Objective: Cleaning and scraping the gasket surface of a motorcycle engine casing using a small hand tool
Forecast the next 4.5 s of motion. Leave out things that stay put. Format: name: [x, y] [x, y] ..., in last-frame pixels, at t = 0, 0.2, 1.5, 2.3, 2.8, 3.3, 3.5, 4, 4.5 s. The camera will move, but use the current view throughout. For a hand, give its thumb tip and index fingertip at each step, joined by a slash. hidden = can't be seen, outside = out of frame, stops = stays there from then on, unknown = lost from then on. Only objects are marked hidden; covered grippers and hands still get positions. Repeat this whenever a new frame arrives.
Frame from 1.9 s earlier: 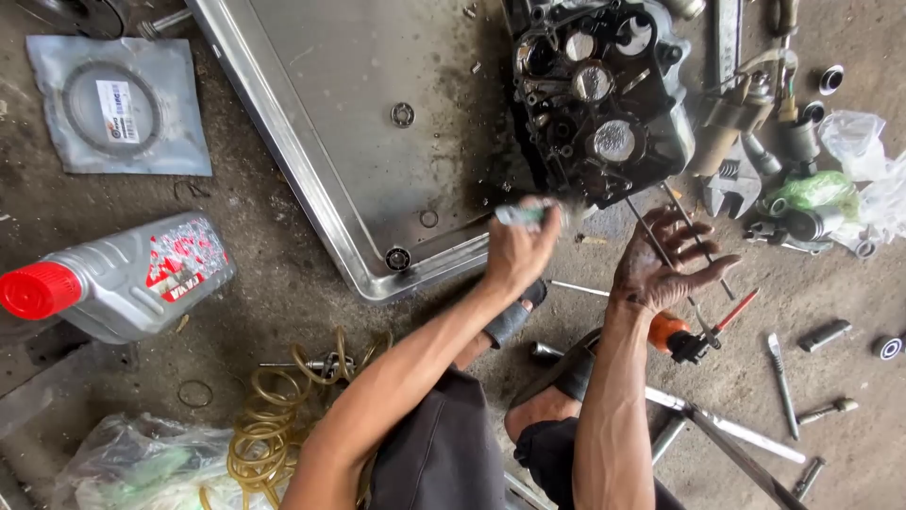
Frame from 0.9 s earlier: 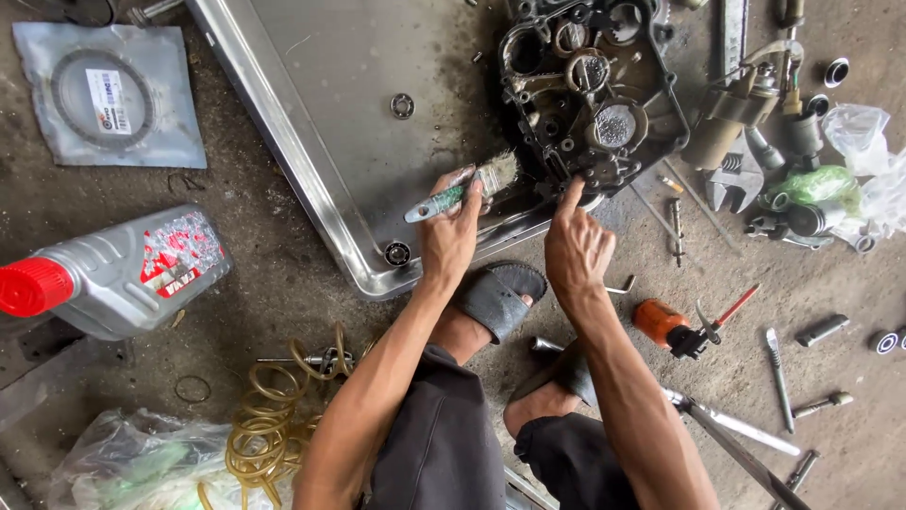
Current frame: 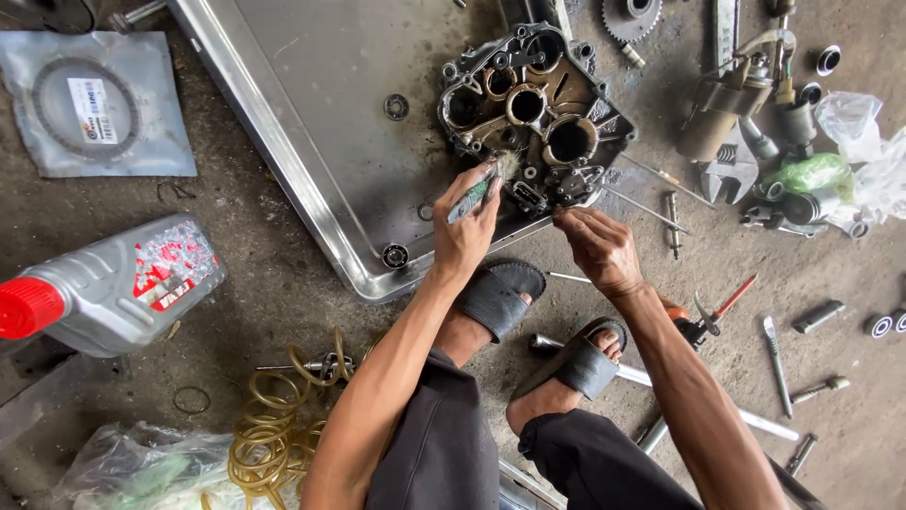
black motorcycle engine casing with long studs: [535, 116] [535, 116] [575, 94] [588, 79] [591, 80] [591, 80] [594, 77] stops
small paintbrush with green handle: [481, 188] [470, 186] [472, 163] [513, 181] [525, 166] [518, 174] [507, 179] stops
left hand: [497, 186]/[494, 168] [494, 185]/[489, 171] [488, 161]/[482, 148] [535, 180]/[517, 212] [541, 163]/[536, 154] [534, 170]/[532, 169] [514, 176]/[508, 161] stops
right hand: [563, 220]/[552, 219] [615, 230]/[604, 229] [592, 221]/[604, 227] [615, 218]/[634, 208] [615, 216]/[632, 199] [616, 219]/[634, 195] [614, 217]/[635, 196] [610, 215]/[631, 197] [610, 215]/[629, 202]

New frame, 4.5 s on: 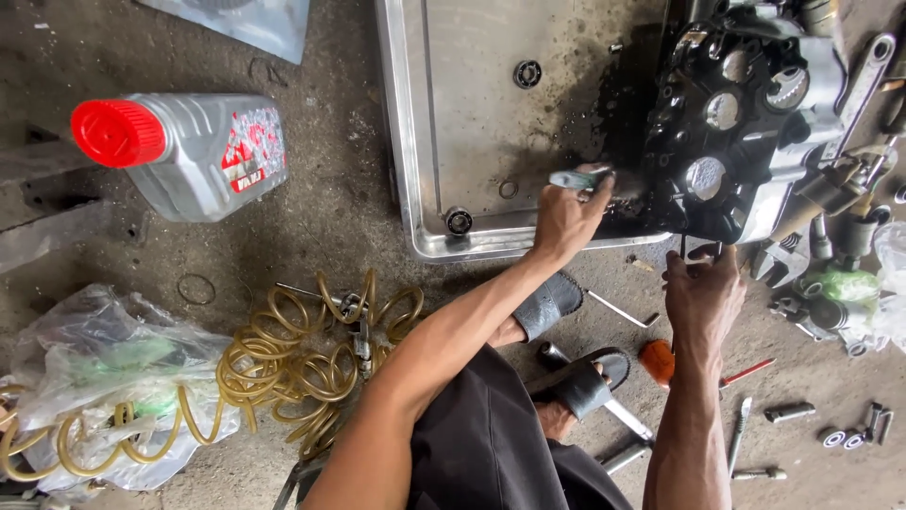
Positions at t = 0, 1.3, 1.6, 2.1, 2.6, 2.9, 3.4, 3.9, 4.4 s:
black motorcycle engine casing with long studs: [742, 122] [721, 128] [722, 121] [721, 129] [727, 131] [729, 131] [724, 127] [722, 130] [732, 128]
small paintbrush with green handle: [590, 180] [614, 138] [652, 202] [676, 232] [615, 245] [593, 238] [573, 181] [643, 210] [690, 190]
left hand: [606, 180]/[601, 168] [641, 145]/[611, 157] [679, 210]/[674, 200] [685, 231]/[711, 219] [625, 243]/[641, 239] [591, 245]/[606, 238] [598, 189]/[593, 181] [675, 217]/[676, 211] [698, 210]/[696, 194]
right hand: [674, 257]/[698, 251] [671, 256]/[688, 250] [671, 250]/[686, 247] [664, 259]/[681, 255] [670, 258]/[684, 253] [668, 258]/[684, 253] [666, 258]/[683, 253] [664, 258]/[683, 253] [657, 255]/[674, 253]

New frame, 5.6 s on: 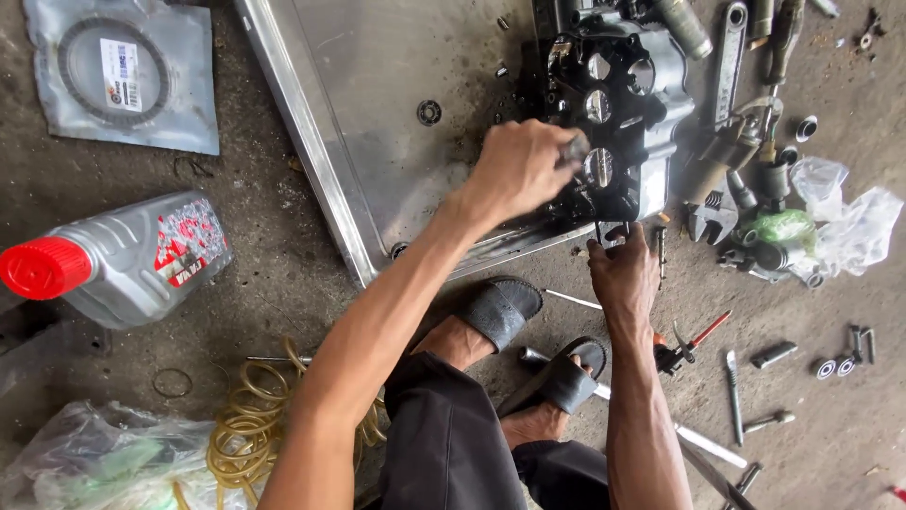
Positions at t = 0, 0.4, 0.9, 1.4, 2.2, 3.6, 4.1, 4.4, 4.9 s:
small paintbrush with green handle: [576, 150] [496, 152] [561, 130] [564, 189] [547, 173] [503, 186] [538, 142] [523, 152] [513, 163]
left hand: [569, 163]/[580, 145] [518, 156]/[512, 142] [612, 127]/[603, 126] [598, 196]/[594, 187] [570, 171]/[569, 156] [520, 187]/[516, 185] [567, 145]/[557, 140] [554, 160]/[538, 160] [537, 155]/[525, 162]

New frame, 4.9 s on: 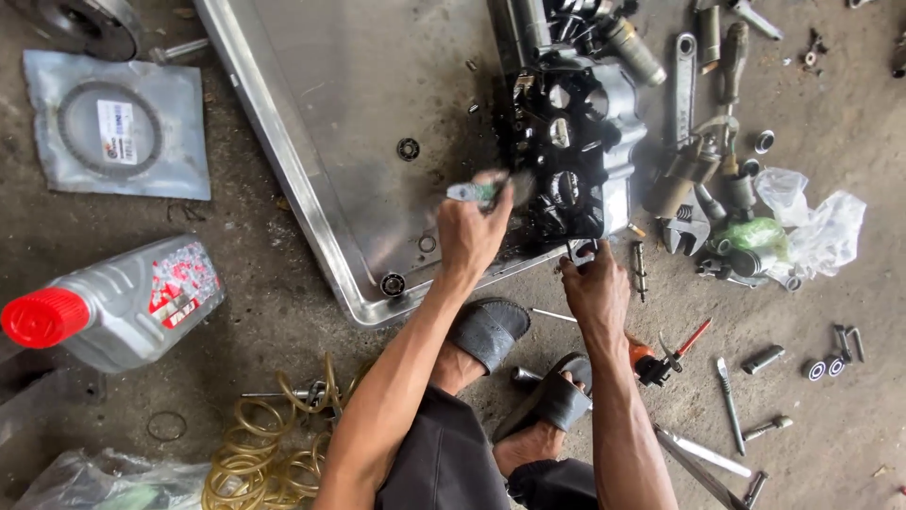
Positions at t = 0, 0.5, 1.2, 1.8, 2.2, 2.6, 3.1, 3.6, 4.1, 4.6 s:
black motorcycle engine casing with long studs: [576, 146] [574, 144] [575, 142] [571, 145] [560, 145] [565, 144] [581, 146] [579, 146] [570, 150] [576, 169]
small paintbrush with green handle: [488, 191] [514, 155] [488, 133] [488, 141] [519, 134] [462, 132] [525, 139] [381, 83] [405, 164] [465, 182]
left hand: [510, 183]/[500, 189] [542, 158]/[533, 153] [508, 134]/[499, 149] [506, 142]/[498, 137] [523, 147]/[523, 131] [476, 161]/[462, 144] [509, 178]/[506, 169] [408, 81]/[376, 38] [417, 157]/[411, 161] [477, 177]/[472, 178]
right hand: [564, 263]/[578, 257] [563, 264]/[577, 258] [562, 263]/[577, 256] [560, 263]/[576, 254] [557, 265]/[571, 257] [561, 261]/[575, 254] [563, 265]/[576, 260] [562, 265]/[579, 250] [569, 270]/[557, 253] [616, 283]/[604, 296]

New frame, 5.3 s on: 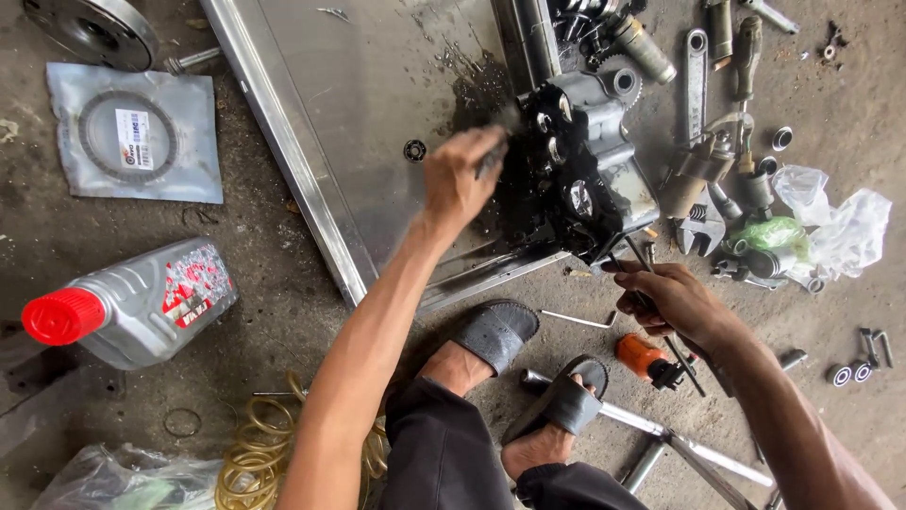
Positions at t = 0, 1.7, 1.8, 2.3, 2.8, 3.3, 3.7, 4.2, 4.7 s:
black motorcycle engine casing with long studs: [583, 167] [586, 164] [577, 163] [609, 207] [627, 206] [629, 198] [623, 199] [622, 205] [620, 197]
small paintbrush with green handle: [493, 150] [463, 154] [456, 173] [514, 223] [538, 186] [547, 176] [513, 171] [519, 177] [543, 137]
left hand: [498, 158]/[502, 143] [473, 157]/[464, 143] [469, 171]/[464, 157] [529, 231]/[526, 216] [550, 186]/[550, 170] [560, 172]/[561, 159] [530, 172]/[530, 161] [538, 181]/[537, 162] [576, 142]/[576, 127]
right hand: [623, 279]/[612, 295] [885, 162]/[863, 150] [871, 146]/[806, 133] [817, 275]/[743, 237] [881, 256]/[814, 234] [871, 226]/[822, 211] [872, 228]/[816, 213] [873, 241]/[812, 216] [860, 215]/[783, 213]

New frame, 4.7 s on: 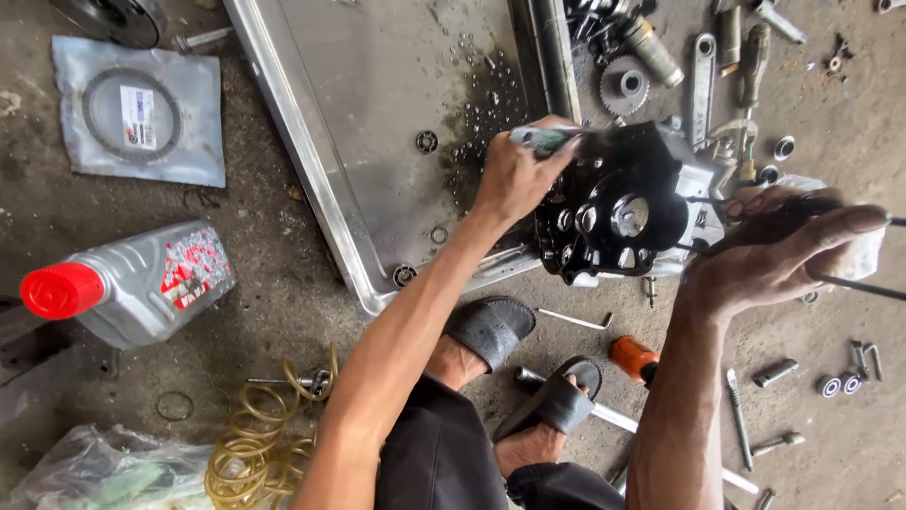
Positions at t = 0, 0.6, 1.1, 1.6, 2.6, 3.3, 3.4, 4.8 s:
black motorcycle engine casing with long studs: [623, 201] [619, 202] [615, 201] [619, 210] [600, 225] [617, 217] stops
small paintbrush with green handle: [549, 139] [581, 167] [569, 158] [492, 214] [588, 141] [563, 123] [614, 146] [582, 170]
left hand: [582, 145]/[582, 131] [596, 161]/[601, 137] [592, 157]/[590, 136] [506, 205]/[500, 198] [605, 143]/[600, 145] [607, 129]/[604, 132] [635, 146]/[632, 127] [601, 183]/[619, 167]
right hand: [860, 228]/[784, 224] [845, 222]/[781, 209] [838, 206]/[775, 198] [881, 236]/[815, 224] [844, 277]/[782, 257] [837, 259]/[769, 249] [834, 264]/[771, 250] [845, 263]/[796, 250]

